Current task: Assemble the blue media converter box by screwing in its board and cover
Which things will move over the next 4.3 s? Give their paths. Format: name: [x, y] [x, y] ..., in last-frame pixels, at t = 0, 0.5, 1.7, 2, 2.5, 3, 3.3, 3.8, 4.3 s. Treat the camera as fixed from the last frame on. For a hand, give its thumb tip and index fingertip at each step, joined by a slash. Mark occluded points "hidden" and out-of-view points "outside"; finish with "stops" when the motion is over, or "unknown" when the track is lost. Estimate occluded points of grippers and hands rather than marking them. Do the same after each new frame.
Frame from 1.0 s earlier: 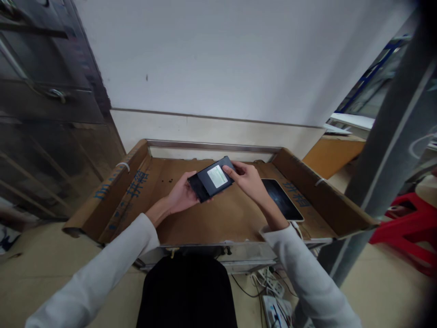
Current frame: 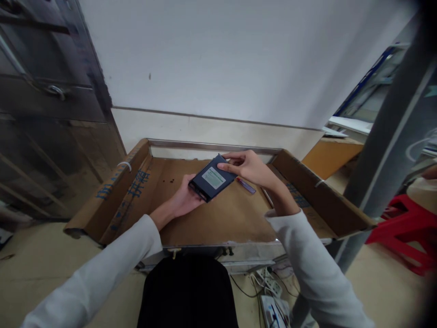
blue media converter box with white label: [214, 179] [221, 171] [210, 180] [213, 178] [209, 179] [208, 182] [210, 183] [206, 179] [205, 180]
dark converter casing half: [197, 191] [201, 187] [198, 190] [204, 172] [204, 168] hidden hidden hidden hidden
left hand: [197, 174]/[208, 178] [197, 174]/[206, 177] [200, 174]/[214, 179] [199, 172]/[214, 179] [199, 171]/[212, 173] [202, 175]/[213, 177] [203, 175]/[214, 181] [199, 183]/[197, 172] [160, 182]/[163, 181]
right hand: [219, 166]/[216, 163] [225, 156]/[221, 160] [219, 166]/[213, 162] [221, 164]/[216, 159] [217, 166]/[210, 161] [218, 170]/[210, 165] [221, 174]/[214, 167] [219, 178]/[215, 174] [243, 186]/[247, 185]

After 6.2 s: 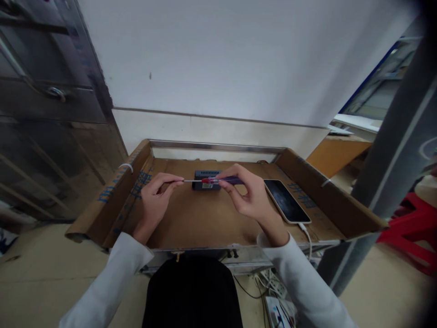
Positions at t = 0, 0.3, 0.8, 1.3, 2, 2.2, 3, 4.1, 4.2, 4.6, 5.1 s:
blue media converter box with white label: [207, 181] [207, 181] [211, 180] [214, 190] stops
purple and red screwdriver: [216, 180] [221, 175] [244, 166] [248, 163] [240, 160] [233, 162] [223, 167] [218, 168] [217, 167] [205, 158] [201, 160]
tiny black screw: [184, 180] [192, 178] [211, 167] [216, 162] [211, 164] [207, 172] [204, 180] [203, 182] [203, 182] [202, 182] hidden
left hand: [179, 180]/[181, 182] [188, 182]/[192, 179] [206, 173]/[205, 162] [212, 199]/[212, 193] [210, 197]/[204, 176] [210, 198]/[208, 179] [211, 198]/[209, 181] [211, 198]/[209, 182] [212, 198]/[209, 182] [211, 197]/[208, 183] [211, 196]/[206, 185]
right hand: [221, 183]/[218, 181] [224, 177]/[221, 177] [248, 166]/[247, 164] [252, 162]/[250, 162] [244, 159]/[243, 159] [236, 161]/[237, 161] [223, 167]/[225, 168] [222, 167]/[222, 169] [220, 166]/[219, 169] [194, 152]/[210, 158] [204, 159]/[201, 158]

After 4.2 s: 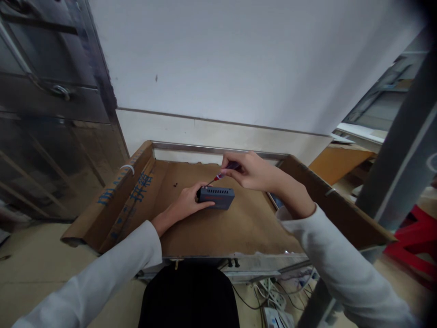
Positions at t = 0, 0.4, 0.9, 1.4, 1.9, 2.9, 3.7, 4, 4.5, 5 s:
purple and red screwdriver: [223, 173] [211, 163] [207, 165] [211, 167] [209, 166] [210, 168] [208, 167] [209, 168] [211, 166] [236, 170]
left hand: [214, 203]/[211, 186] [214, 202]/[210, 187] [213, 202]/[208, 190] [214, 202]/[207, 192] [212, 202]/[207, 191] [177, 185]/[177, 186] [174, 184]/[176, 185] [173, 184]/[174, 186] [173, 184]/[175, 185] [185, 179]/[184, 177]
right hand: [225, 172]/[224, 174] [198, 156]/[214, 162] [208, 163]/[205, 162] [198, 148]/[214, 159] [192, 154]/[211, 160] [204, 154]/[209, 158] [195, 159]/[209, 163] [203, 157]/[209, 161] [208, 158]/[213, 161] [241, 170]/[241, 169]

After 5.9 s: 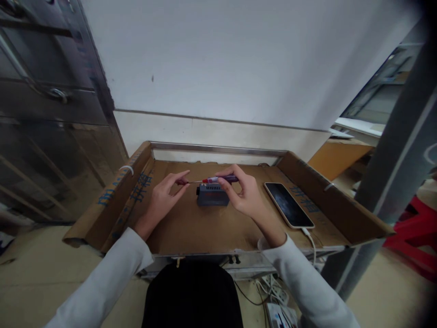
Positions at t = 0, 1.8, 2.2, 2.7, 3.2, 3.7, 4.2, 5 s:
purple and red screwdriver: [214, 180] hidden [198, 181] [240, 166] [247, 167] [244, 168] [234, 164] [238, 165]
tiny black screw: [186, 182] hidden [183, 184] [217, 178] [229, 185] stops
right hand: [219, 181]/[217, 179] [195, 192]/[181, 186] [200, 182]/[196, 185] [243, 160]/[244, 163] [247, 160]/[248, 163] [243, 162]/[246, 164] [229, 149]/[230, 155] [232, 154]/[228, 153]

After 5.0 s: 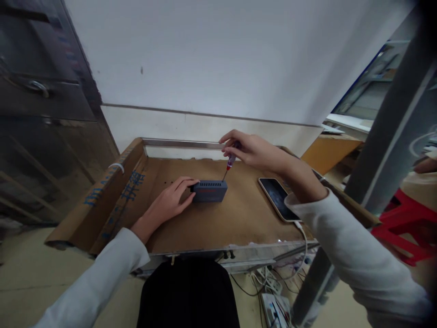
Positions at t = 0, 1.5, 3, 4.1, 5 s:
blue media converter box with white label: [210, 191] [209, 191] [203, 184] stops
purple and red screwdriver: [231, 160] [234, 163] [253, 185] [229, 172] [215, 173]
left hand: [192, 194]/[199, 182] [195, 196]/[197, 183] [168, 175]/[169, 176] [186, 181]/[186, 180] [180, 175]/[174, 173]
right hand: [224, 149]/[221, 149] [232, 157]/[237, 158] [258, 183]/[253, 184] [239, 173]/[237, 172] [220, 174]/[219, 172]

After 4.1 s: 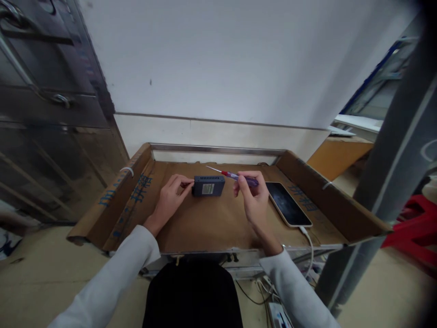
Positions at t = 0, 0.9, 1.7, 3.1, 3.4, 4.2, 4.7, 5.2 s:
purple and red screwdriver: [233, 176] [218, 177] [208, 180] [208, 161] [206, 161] stops
left hand: [192, 184]/[192, 183] [186, 179]/[180, 177] [184, 177]/[180, 175] [197, 190]/[200, 174] [197, 190]/[200, 175] [197, 190]/[200, 177] [197, 190]/[199, 176] [177, 186]/[183, 174]
right hand: [242, 177]/[241, 176] [224, 178]/[223, 176] [211, 182]/[210, 180] [202, 154]/[208, 155] [200, 154]/[205, 155] [197, 148]/[195, 148] [186, 151]/[204, 154] [201, 154]/[200, 155]

